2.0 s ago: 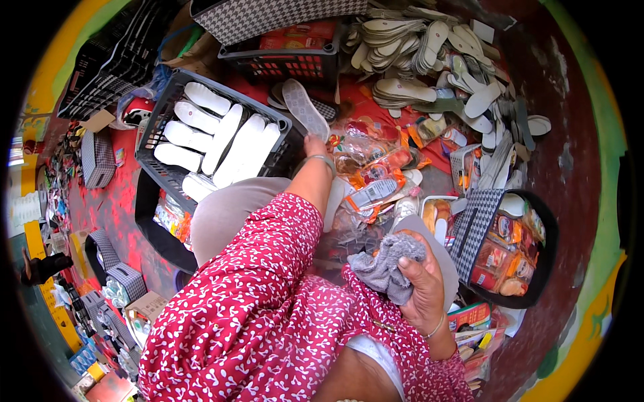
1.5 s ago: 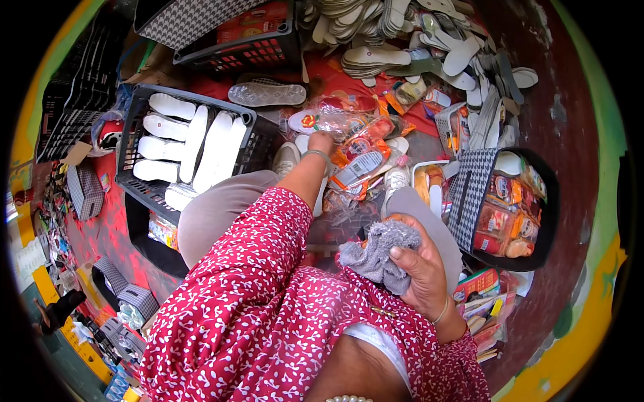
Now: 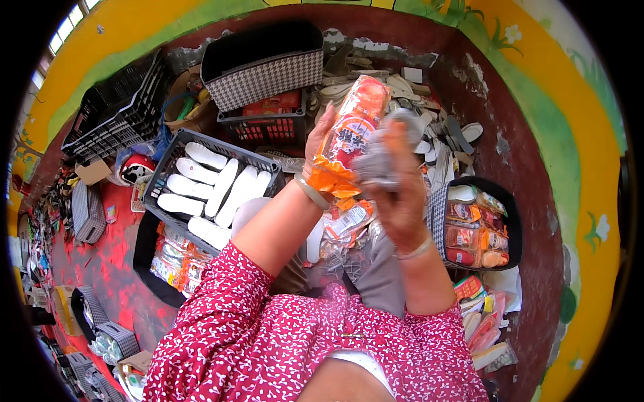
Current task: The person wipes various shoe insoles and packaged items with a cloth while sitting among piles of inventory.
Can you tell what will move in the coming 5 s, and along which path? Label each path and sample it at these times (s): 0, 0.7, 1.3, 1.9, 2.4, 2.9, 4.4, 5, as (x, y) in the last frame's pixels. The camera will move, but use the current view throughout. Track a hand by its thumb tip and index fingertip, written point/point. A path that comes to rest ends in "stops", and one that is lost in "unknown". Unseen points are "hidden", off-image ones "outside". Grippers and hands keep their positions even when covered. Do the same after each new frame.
grey wiping cloth: (384, 153) (361, 107) (354, 126) (337, 134) (315, 137) (403, 144) (408, 134) (377, 138)
orange and red insole packet: (351, 133) (346, 153) (345, 154) (335, 134) (309, 117) (320, 107) (370, 156) (345, 135)
left hand: (330, 101)/(371, 101) (342, 118)/(360, 102) (339, 120)/(360, 110) (328, 114)/(342, 100) (299, 104)/(320, 98) (321, 108)/(330, 84) (371, 165)/(381, 138) (361, 154)/(369, 132)
right hand: (368, 183)/(387, 135) (358, 109)/(364, 85) (358, 117)/(361, 97) (338, 133)/(334, 111) (303, 176)/(289, 159) (415, 113)/(404, 100) (421, 128)/(416, 125) (399, 114)/(386, 106)

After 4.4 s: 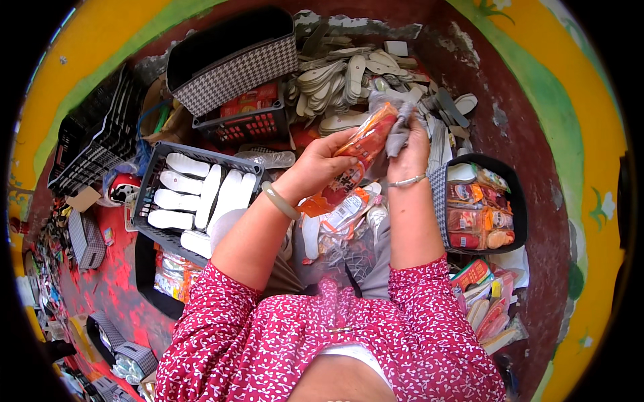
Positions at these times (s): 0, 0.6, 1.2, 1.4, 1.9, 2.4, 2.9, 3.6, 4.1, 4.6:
grey wiping cloth: (396, 119) (360, 130) (374, 136) (373, 137) (381, 121) (364, 125) (418, 114) (320, 151) (326, 148) (368, 133)
orange and red insole packet: (352, 158) (323, 135) (346, 142) (344, 148) (344, 159) (330, 181) (332, 133) (298, 119) (284, 111) (250, 105)
left hand: (356, 163)/(365, 130) (344, 150)/(350, 125) (355, 149)/(351, 137) (353, 153)/(352, 141) (347, 167)/(350, 154) (353, 174)/(356, 161) (328, 123)/(342, 116) (281, 98)/(298, 95) (264, 97)/(281, 87) (217, 101)/(227, 88)
right hand: (410, 111)/(405, 108) (383, 99)/(367, 90) (381, 107)/(378, 100) (385, 107)/(378, 102) (400, 97)/(379, 89) (362, 106)/(374, 113) (446, 94)/(412, 78) (314, 138)/(307, 132) (318, 148)/(312, 144) (377, 108)/(365, 110)

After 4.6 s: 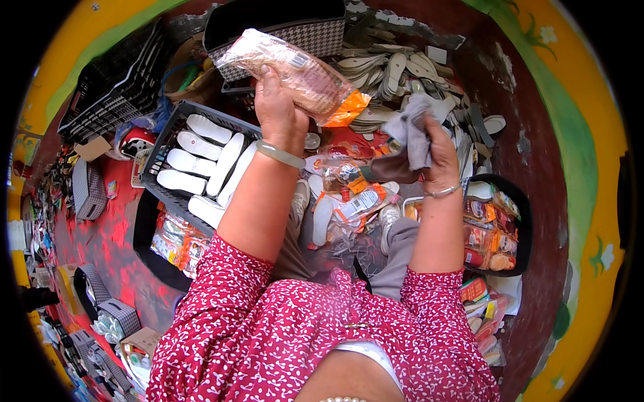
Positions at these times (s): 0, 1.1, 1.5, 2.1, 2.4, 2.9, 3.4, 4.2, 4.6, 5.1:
grey wiping cloth: (411, 133) (361, 132) (371, 138) (392, 119) (384, 120) (384, 129) (416, 118) (392, 123) (421, 123) (371, 126)
orange and red insole packet: (297, 77) (310, 82) (308, 85) (359, 85) (363, 94) (355, 112) (370, 139) (364, 154) (370, 143) (358, 125)
left hand: (264, 67)/(275, 55) (309, 77)/(308, 66) (299, 77)/(302, 68) (368, 96)/(374, 84) (368, 100)/(374, 94) (342, 79)/(350, 69) (385, 129)/(390, 113) (387, 126)/(396, 115) (378, 117)/(387, 103) (360, 94)/(364, 82)
right hand: (424, 111)/(411, 109) (357, 123)/(359, 104) (367, 133)/(363, 113) (418, 103)/(392, 93) (375, 110)/(389, 112) (380, 113)/(386, 112) (444, 113)/(414, 87) (393, 115)/(396, 108) (440, 105)/(406, 101) (366, 122)/(364, 113)

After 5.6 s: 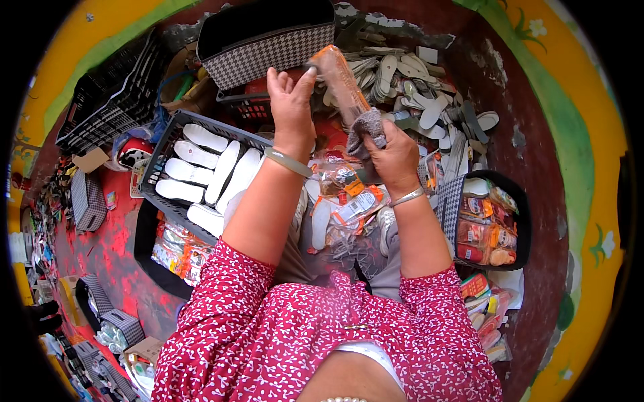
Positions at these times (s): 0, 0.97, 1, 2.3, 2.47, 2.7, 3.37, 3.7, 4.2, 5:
grey wiping cloth: (366, 133) (356, 130) (360, 123) (353, 117) (332, 129) (331, 138) (384, 128) (376, 130) (387, 127) (408, 134)
orange and red insole packet: (343, 95) (373, 117) (373, 120) (348, 129) (327, 111) (307, 99) (300, 88) (296, 84) (338, 98) (283, 77)
left hand: (307, 72)/(279, 67) (364, 111)/(380, 95) (364, 113)/(381, 97) (349, 102)/(359, 96) (320, 94)/(336, 92) (280, 84)/(295, 74) (252, 69)/(268, 48) (253, 64)/(265, 42) (312, 78)/(329, 70) (263, 68)/(260, 59)
right hand: (365, 140)/(372, 118) (356, 138)/(375, 96) (357, 135)/(377, 95) (346, 130)/(358, 98) (327, 158)/(332, 116) (332, 168)/(326, 132) (439, 114)/(389, 97) (402, 123)/(384, 100) (380, 126)/(395, 104) (414, 125)/(419, 111)

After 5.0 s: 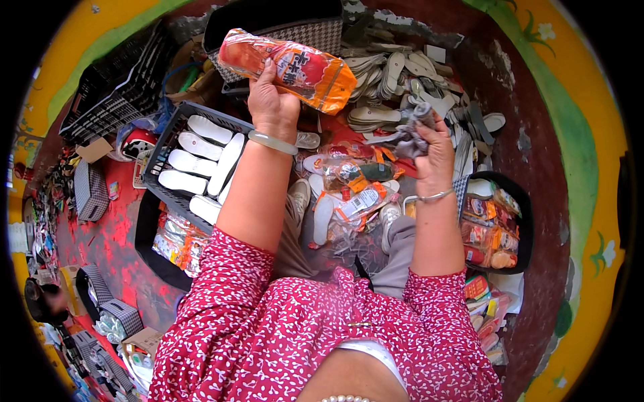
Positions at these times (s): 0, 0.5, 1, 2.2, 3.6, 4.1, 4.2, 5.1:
grey wiping cloth: (414, 131) (386, 131) (384, 122) (445, 100) (345, 109) (452, 118) (458, 112) (375, 113)
orange and red insole packet: (289, 69) (342, 84) (340, 90) (358, 99) (364, 110) (370, 117) (373, 120) (357, 109)
left hand: (269, 61)/(266, 51) (341, 76)/(341, 60) (336, 76)/(336, 62) (351, 81)/(355, 67) (317, 74)/(368, 76) (366, 91)/(377, 84) (369, 93)/(383, 88) (355, 87)/(362, 78)
right hand: (419, 122)/(425, 108) (392, 116)/(386, 95) (374, 128)/(373, 112) (464, 111)/(467, 87) (360, 130)/(354, 101) (480, 114)/(469, 93) (480, 115)/(468, 93) (373, 113)/(371, 110)

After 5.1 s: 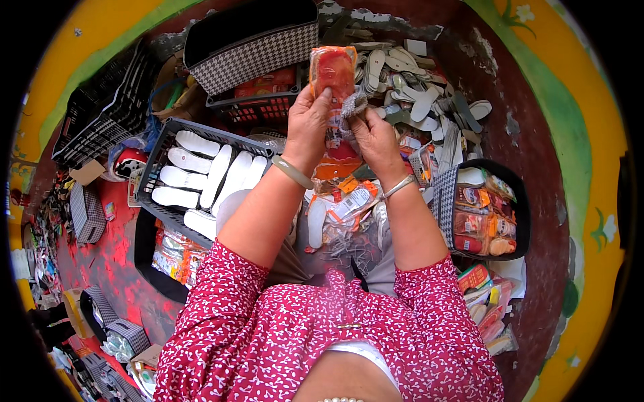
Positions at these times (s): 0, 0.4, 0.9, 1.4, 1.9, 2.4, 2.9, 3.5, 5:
grey wiping cloth: (353, 113) (344, 132) (358, 122) (378, 161) (480, 217) (485, 220) (482, 222) (510, 225) (429, 171)
orange and red insole packet: (335, 111) (305, 100) (276, 93) (349, 122) (501, 197) (499, 203) (497, 206) (496, 197) hidden
left hand: (330, 89)/(337, 79) (284, 74)/(289, 66) (250, 70)/(262, 62) (330, 92)/(342, 83) (334, 101)/(351, 101) (337, 111)/(347, 114) (344, 117)/(353, 119) (334, 119)/(345, 130) (337, 212)/(335, 202)
right hand: (350, 113)/(350, 110) (340, 127)/(334, 130) (365, 131)/(371, 107) (358, 128)/(354, 124) (503, 201)/(496, 197) (501, 207)/(498, 209) (492, 208)/(496, 199) (512, 195)/(512, 198) (453, 156)/(449, 145)

